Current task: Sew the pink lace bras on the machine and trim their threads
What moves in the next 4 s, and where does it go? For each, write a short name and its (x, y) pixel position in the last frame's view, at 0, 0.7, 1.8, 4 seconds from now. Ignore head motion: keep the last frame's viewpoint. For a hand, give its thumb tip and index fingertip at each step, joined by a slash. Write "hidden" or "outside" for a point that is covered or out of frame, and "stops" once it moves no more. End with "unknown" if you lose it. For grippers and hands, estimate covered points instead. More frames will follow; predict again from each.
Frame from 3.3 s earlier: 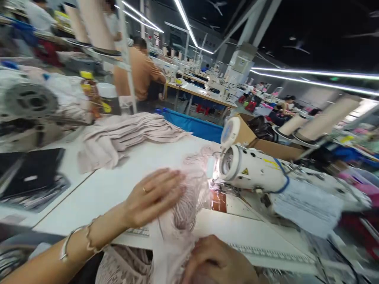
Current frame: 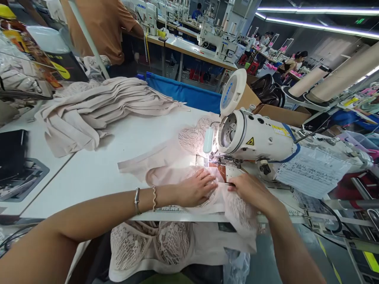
pink lace bra: (218, 199) (213, 200) (213, 202) (209, 184)
orange and black thread snips: (230, 185) (217, 173) (212, 177) (219, 182)
left hand: (208, 201)/(217, 188) (209, 181)/(210, 170) (210, 182)/(211, 166) (209, 180)/(204, 178)
right hand: (230, 192)/(232, 199) (216, 170)/(216, 173) (217, 173)/(210, 165) (224, 181)/(212, 166)

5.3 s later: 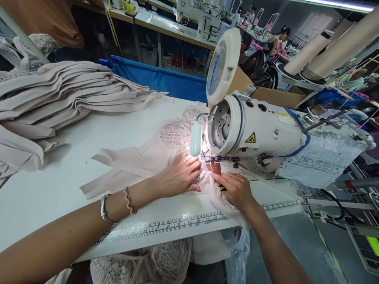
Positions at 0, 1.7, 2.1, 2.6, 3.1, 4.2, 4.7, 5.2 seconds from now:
pink lace bra: (180, 131) (155, 116) (130, 106) (44, 44) (130, 277) outside outside hidden
pink lace bra: (203, 178) (206, 171) stops
orange and black thread snips: (221, 189) (189, 212) (165, 152) (167, 163) (186, 243) (246, 253) (243, 257) hidden
left hand: (204, 189)/(200, 174) (129, 84)/(155, 97) (68, 62)/(106, 67) outside unknown
right hand: (226, 180)/(212, 175) (192, 204)/(186, 209) (168, 139)/(165, 148) (171, 147)/(166, 165) (162, 257)/(183, 257) (234, 262)/(239, 261) (240, 279)/(232, 267) unknown

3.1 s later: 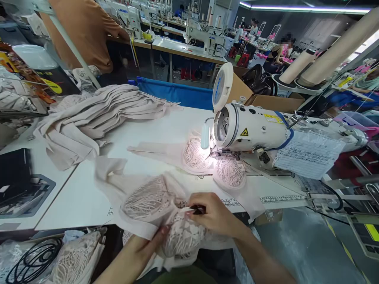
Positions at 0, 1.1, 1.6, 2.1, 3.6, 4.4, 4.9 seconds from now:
pink lace bra: (166, 215) (199, 268) (199, 271) outside (205, 264) (201, 241) (216, 250)
orange and black thread snips: (198, 210) (243, 217) (241, 218) hidden (266, 265) (258, 225) (264, 247)
right hand: (182, 216)/(196, 220) (233, 218)/(239, 228) (237, 226)/(234, 231) unknown

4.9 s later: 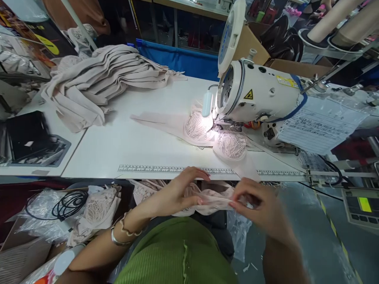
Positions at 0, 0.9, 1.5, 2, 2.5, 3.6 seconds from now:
pink lace bra: (208, 202) (223, 196) (219, 197) (217, 199) (218, 198) (169, 199)
orange and black thread snips: (252, 201) (245, 193) (250, 189) (225, 191) (237, 192) (207, 194)
left hand: (206, 198)/(209, 187) (213, 186)/(207, 195) (223, 189)/(219, 195) (218, 190)/(217, 196) (218, 189)/(218, 196) unknown
right hand: (230, 199)/(236, 206) (231, 186)/(235, 193) (240, 182)/(234, 196) (223, 188)/(223, 190) (231, 184)/(228, 188) (203, 194)/(204, 197)

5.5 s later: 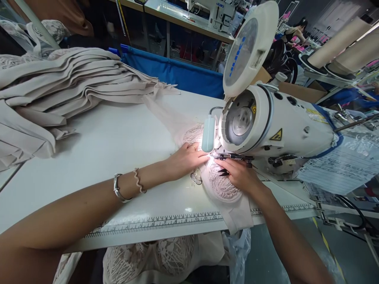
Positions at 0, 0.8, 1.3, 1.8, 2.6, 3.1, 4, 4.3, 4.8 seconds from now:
pink lace bra: (207, 164) (210, 166) (202, 163) (200, 162) (194, 155) (196, 156) (195, 153) (195, 152) (191, 149)
orange and black thread snips: (224, 173) (224, 173) (220, 173) (228, 176) (226, 186) (223, 178) (223, 183) (224, 183) (226, 183)
left hand: (196, 156)/(206, 161) (208, 177)/(210, 162) (198, 156)/(201, 162) (207, 177)/(205, 179) (199, 162)/(200, 171) (207, 170)/(209, 168) (205, 164)/(204, 170) (209, 167)/(202, 164) (204, 168)/(205, 172)
right hand: (231, 169)/(214, 161) (232, 171)/(213, 162) (229, 171)/(213, 161) (230, 172)/(216, 168) (219, 176)/(218, 189) (224, 170)/(211, 167) (222, 171)/(210, 174) (223, 170)/(213, 173) (219, 171)/(216, 176)

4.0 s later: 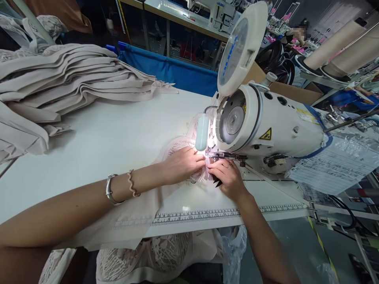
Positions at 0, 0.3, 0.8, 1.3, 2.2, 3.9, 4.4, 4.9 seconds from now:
pink lace bra: (191, 152) (190, 151) (187, 148) (186, 145) (183, 133) (162, 149) stops
pink lace bra: hidden hidden hidden hidden hidden (182, 195) (179, 207) (182, 208)
orange and black thread snips: (217, 182) (218, 182) (220, 182) (221, 181) (219, 177) hidden hidden (190, 196)
left hand: (200, 163)/(199, 169) (203, 166)/(197, 163) (199, 167)/(200, 171) (196, 167)/(207, 169) (192, 149)/(196, 143) (147, 178)/(142, 185) (176, 216)/(161, 230) (182, 212)/(190, 213)
right hand: (216, 170)/(205, 173) (218, 169)/(207, 172) (213, 170)/(211, 175) (214, 169)/(212, 175) (224, 171)/(212, 172) unknown

